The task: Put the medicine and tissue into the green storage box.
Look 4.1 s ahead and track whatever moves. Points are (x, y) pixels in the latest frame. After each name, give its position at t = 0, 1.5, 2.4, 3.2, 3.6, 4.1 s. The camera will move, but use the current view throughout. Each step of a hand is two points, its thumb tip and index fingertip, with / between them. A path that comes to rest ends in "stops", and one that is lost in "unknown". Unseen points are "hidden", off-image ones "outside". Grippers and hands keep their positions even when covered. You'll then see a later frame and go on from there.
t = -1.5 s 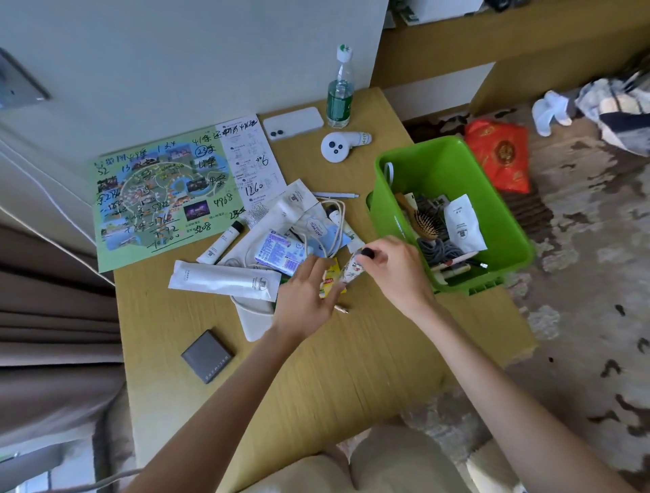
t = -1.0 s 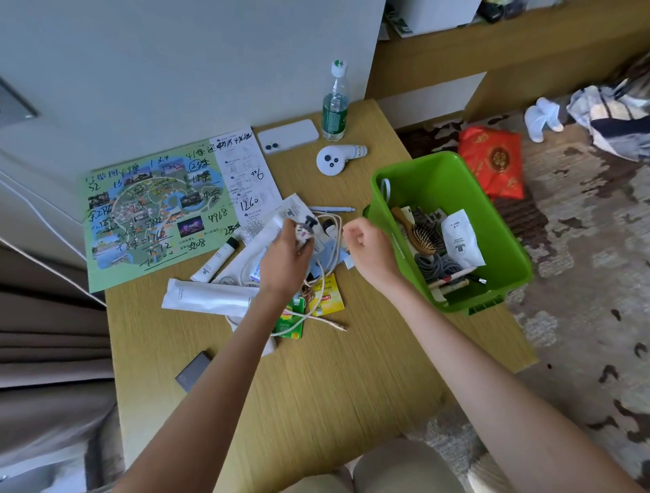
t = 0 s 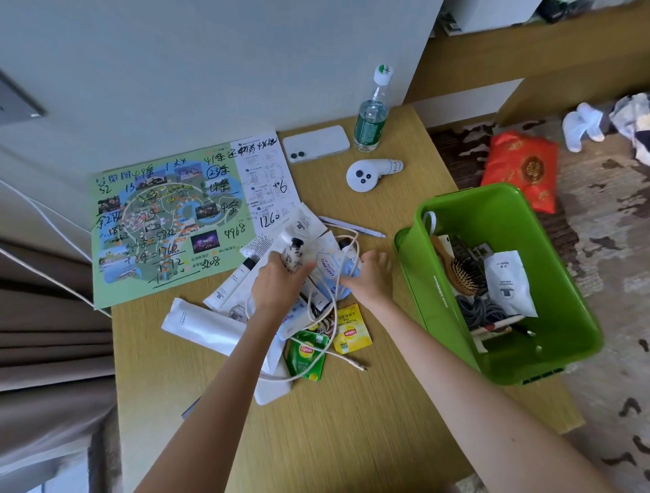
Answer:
patterned tube with black cap: (292, 255) (329, 279) hidden (239, 236) (235, 222) (336, 182)
blue and white wipe packet: (334, 269) (369, 266) (337, 252) (269, 264) (267, 249) (365, 225)
white tube with black cap: (351, 255) (397, 240) (388, 263) (338, 209) (342, 198) (497, 185)
white stylus pen: (353, 227) (353, 227) hidden (328, 217) (331, 188) (487, 148)
left hand: (311, 262)/(284, 268) (342, 297)/(326, 279) (333, 221)/(334, 223) (265, 246)/(259, 249) (266, 231)/(259, 230) (368, 197)/(358, 199)
right hand: (337, 276)/(362, 263) (363, 245)/(380, 251) (361, 245)/(358, 245) (330, 223)/(342, 213) (338, 202)/(344, 198) (479, 170)/(490, 178)

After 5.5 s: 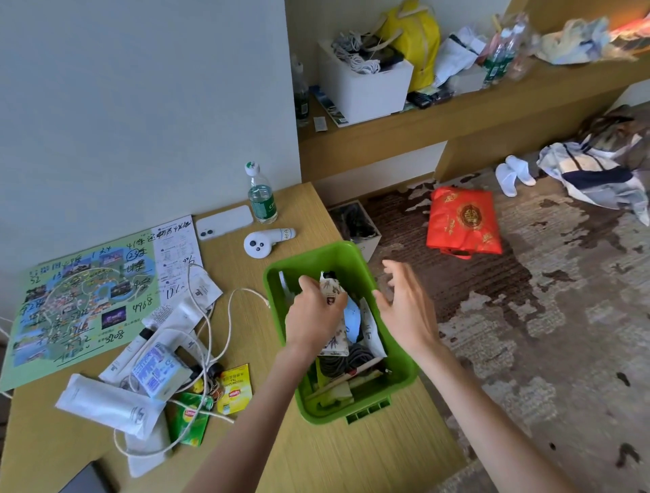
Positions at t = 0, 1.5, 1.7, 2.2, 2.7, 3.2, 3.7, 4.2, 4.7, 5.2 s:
patterned tube with black cap: (334, 315) (320, 328) stops
blue and white wipe packet: (349, 316) (335, 300) stops
white tube with black cap: (126, 356) (136, 343) (136, 343) (130, 340) (143, 334) (144, 335) (120, 329) (72, 332) (122, 337) (217, 290)
white tube with black cap: (197, 352) (197, 352) (197, 349) (196, 343) (211, 333) (188, 332) (203, 335) (230, 326) (230, 312) (346, 286)
blue and purple tissue pack: (160, 371) (160, 371) (160, 371) (160, 371) (160, 371) (148, 373) (163, 360) (190, 339) (177, 329) (293, 292)
long white sealed packet: (171, 333) (171, 333) (171, 333) (171, 333) (171, 333) (164, 326) (133, 338) (89, 346) (136, 358) (237, 320)
left hand: (343, 291)/(319, 293) (125, 352)/(128, 337) (129, 347)/(125, 336) (130, 345)/(119, 341) (148, 344)/(134, 342) (151, 343)/(137, 351) (128, 334)/(119, 341) (86, 333)/(80, 346) (133, 341)/(129, 352) (229, 296)/(225, 311)
right hand: (376, 288)/(384, 265) (192, 344)/(185, 342) (187, 341)/(187, 331) (186, 341)/(204, 340) (193, 324)/(204, 326) (136, 362)/(181, 335) (153, 372)/(191, 348) (194, 359)/(220, 329) (188, 345)/(214, 318) (299, 304)/(331, 290)

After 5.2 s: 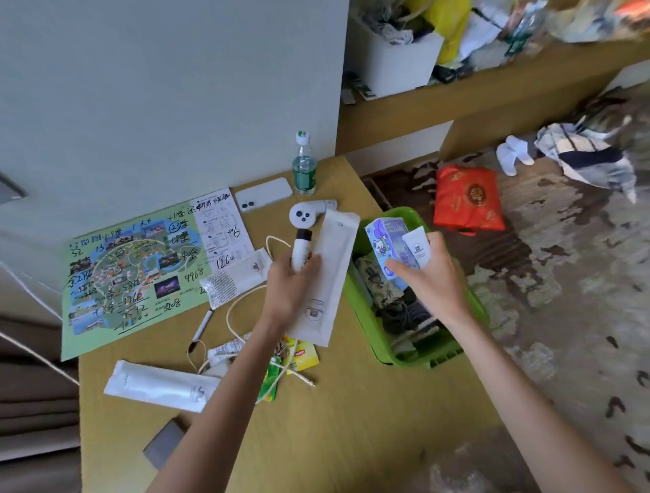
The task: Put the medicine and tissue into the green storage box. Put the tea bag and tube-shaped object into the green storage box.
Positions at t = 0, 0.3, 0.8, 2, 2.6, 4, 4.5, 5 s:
white tube with black cap: (301, 251) (335, 246) (362, 243) (434, 251) (423, 289) (413, 323) stops
white tube with black cap: (417, 247) (407, 258) (422, 335) stops
blue and purple tissue pack: (391, 247) (387, 262) stops
long white sealed packet: (326, 278) (358, 273) (375, 269) (422, 244) (423, 273) stops
left hand: (316, 256)/(311, 270) (349, 252)/(344, 261) (374, 250)/(364, 258) (432, 269)/(428, 272) (423, 294)/(413, 280) (254, 390)/(253, 375) (269, 372)/(248, 352) (267, 368)/(265, 359)
right hand: (386, 261)/(414, 249) (403, 274)/(413, 260) (421, 296)/(408, 290) (451, 267)/(447, 251) (449, 268)/(447, 249) (292, 357)/(323, 322) (308, 365)/(315, 363) (298, 351)/(295, 342)

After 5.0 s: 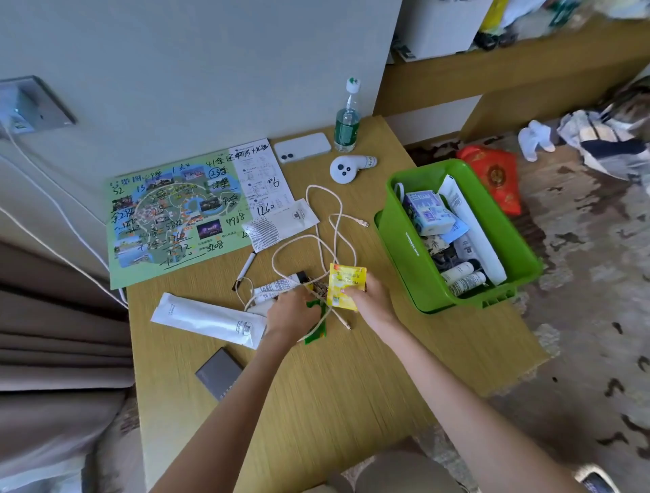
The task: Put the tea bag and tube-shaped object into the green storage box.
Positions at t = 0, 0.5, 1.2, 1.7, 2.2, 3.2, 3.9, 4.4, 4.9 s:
white tube with black cap: (278, 287) (278, 287) (278, 287) (278, 287) (278, 287) (271, 250) (262, 233) (256, 221) (447, 167)
long white sealed packet: (209, 320) (209, 320) (209, 320) (209, 320) (209, 320) (217, 330) (215, 319) (198, 267) (339, 219)
yellow tea bag: (346, 287) (309, 280) (253, 307) (256, 308) (252, 302) (202, 321) (205, 307) (186, 253) (345, 192)
green tea bag: (316, 320) (291, 270) (243, 287) (246, 288) (244, 281) (175, 316) (177, 301) (155, 244) (320, 171)
keychain with small charms: (319, 291) (319, 290) (320, 289) (323, 287) (326, 284) hidden (260, 290) (337, 266) (443, 234)
white pen with black cap: (244, 271) (244, 271) (244, 271) (244, 271) (244, 271) (244, 271) (244, 261) (249, 231) (434, 166)
left hand: (314, 306)/(310, 299) (292, 259)/(291, 271) (242, 286)/(243, 293) (244, 287)/(245, 295) (246, 281)/(249, 288) (177, 312)/(183, 323) (187, 294)/(186, 301) (169, 235)/(171, 241) (329, 168)/(325, 178)
right hand: (346, 290)/(344, 281) (312, 284)/(316, 272) (334, 287)/(331, 287) (333, 280)/(336, 280) (322, 246)/(325, 250) (269, 265)/(277, 263) (233, 269)/(251, 266) (247, 233)/(251, 235) (427, 172)/(433, 181)

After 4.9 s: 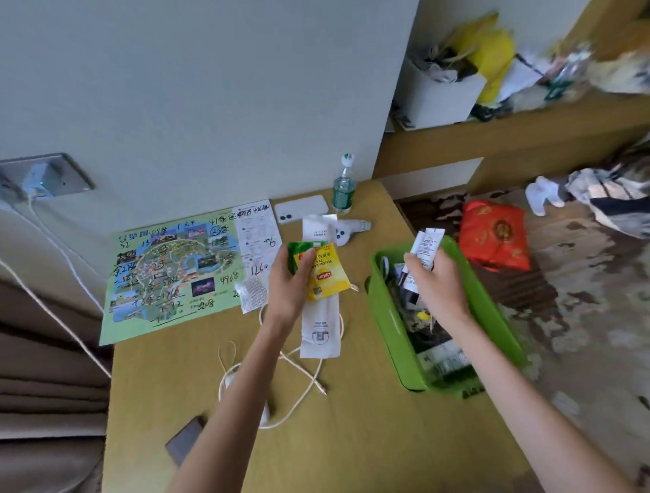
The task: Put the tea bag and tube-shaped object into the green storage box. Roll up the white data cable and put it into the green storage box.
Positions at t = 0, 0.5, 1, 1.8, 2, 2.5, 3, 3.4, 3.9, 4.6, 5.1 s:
white tube with black cap: (425, 254) (448, 290) hidden hidden hidden hidden hidden hidden hidden hidden hidden
long white sealed packet: (321, 295) (391, 301) (407, 312) (405, 269) (415, 268) (412, 312) stops
yellow tea bag: (325, 272) (398, 278) (418, 288) (435, 318) (438, 325) (438, 325) (438, 325) (438, 325) (438, 325) (438, 325) hidden
green tea bag: (303, 251) (375, 256) (397, 261) (413, 286) (417, 292) (426, 306) (426, 306) (426, 306) (426, 306) (426, 306) hidden
keychain with small charms: (424, 317) (429, 333) (438, 335) (438, 335) hidden hidden hidden hidden hidden hidden hidden
white pen with black cap: (413, 251) (438, 288) hidden hidden hidden hidden hidden hidden hidden hidden hidden
white data cable: (300, 371) (300, 371) (300, 371) (300, 371) (300, 371) (300, 371) (300, 371) (302, 345) (289, 358) (295, 373) (261, 381)
left hand: (311, 250)/(308, 256) (386, 256)/(386, 258) (402, 262)/(392, 268) (430, 301)/(419, 263) (441, 284)/(422, 265) (314, 308)/(317, 301) (273, 387)/(260, 359) (269, 367)/(245, 336) (250, 342)/(248, 343) (282, 291)/(286, 286) (294, 221)/(295, 232)
right hand: (407, 255)/(412, 266) (433, 291)/(435, 300) (469, 290)/(470, 291) (479, 318)/(482, 273) (479, 313)/(484, 274) (375, 312)/(365, 295) (336, 364)/(302, 338) (314, 366)/(311, 354) (302, 361)/(306, 364) (303, 288)/(297, 287) (342, 206)/(328, 202)

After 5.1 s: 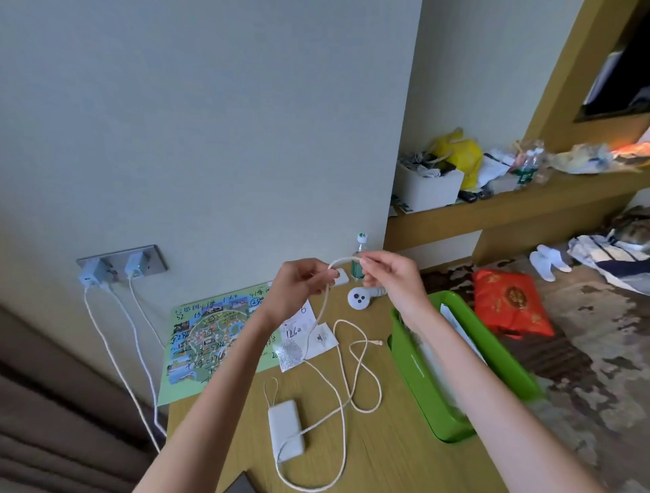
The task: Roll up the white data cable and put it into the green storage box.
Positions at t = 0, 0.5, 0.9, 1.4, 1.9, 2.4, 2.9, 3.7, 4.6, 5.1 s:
white data cable: (330, 356) (318, 292) (328, 252) (311, 255) (311, 225) (282, 201) (290, 208) (241, 227) (282, 216) (280, 201)
left hand: (334, 272)/(334, 280) (346, 205)/(356, 208) (311, 172)/(317, 188) (245, 180)/(264, 177) (295, 216)/(307, 232) (267, 194)/(292, 206) (294, 193)/(306, 212) (230, 196)/(240, 218) (278, 204)/(274, 233) (273, 186)/(295, 201)
right hand: (365, 262)/(356, 259) (349, 230)/(347, 256) (322, 228)/(326, 253) (338, 272)/(335, 275) (315, 199)/(310, 197) (313, 213)/(305, 235) (290, 212)/(298, 249) (294, 233)/(299, 249) (292, 179)/(299, 200) (277, 201)/(275, 239)

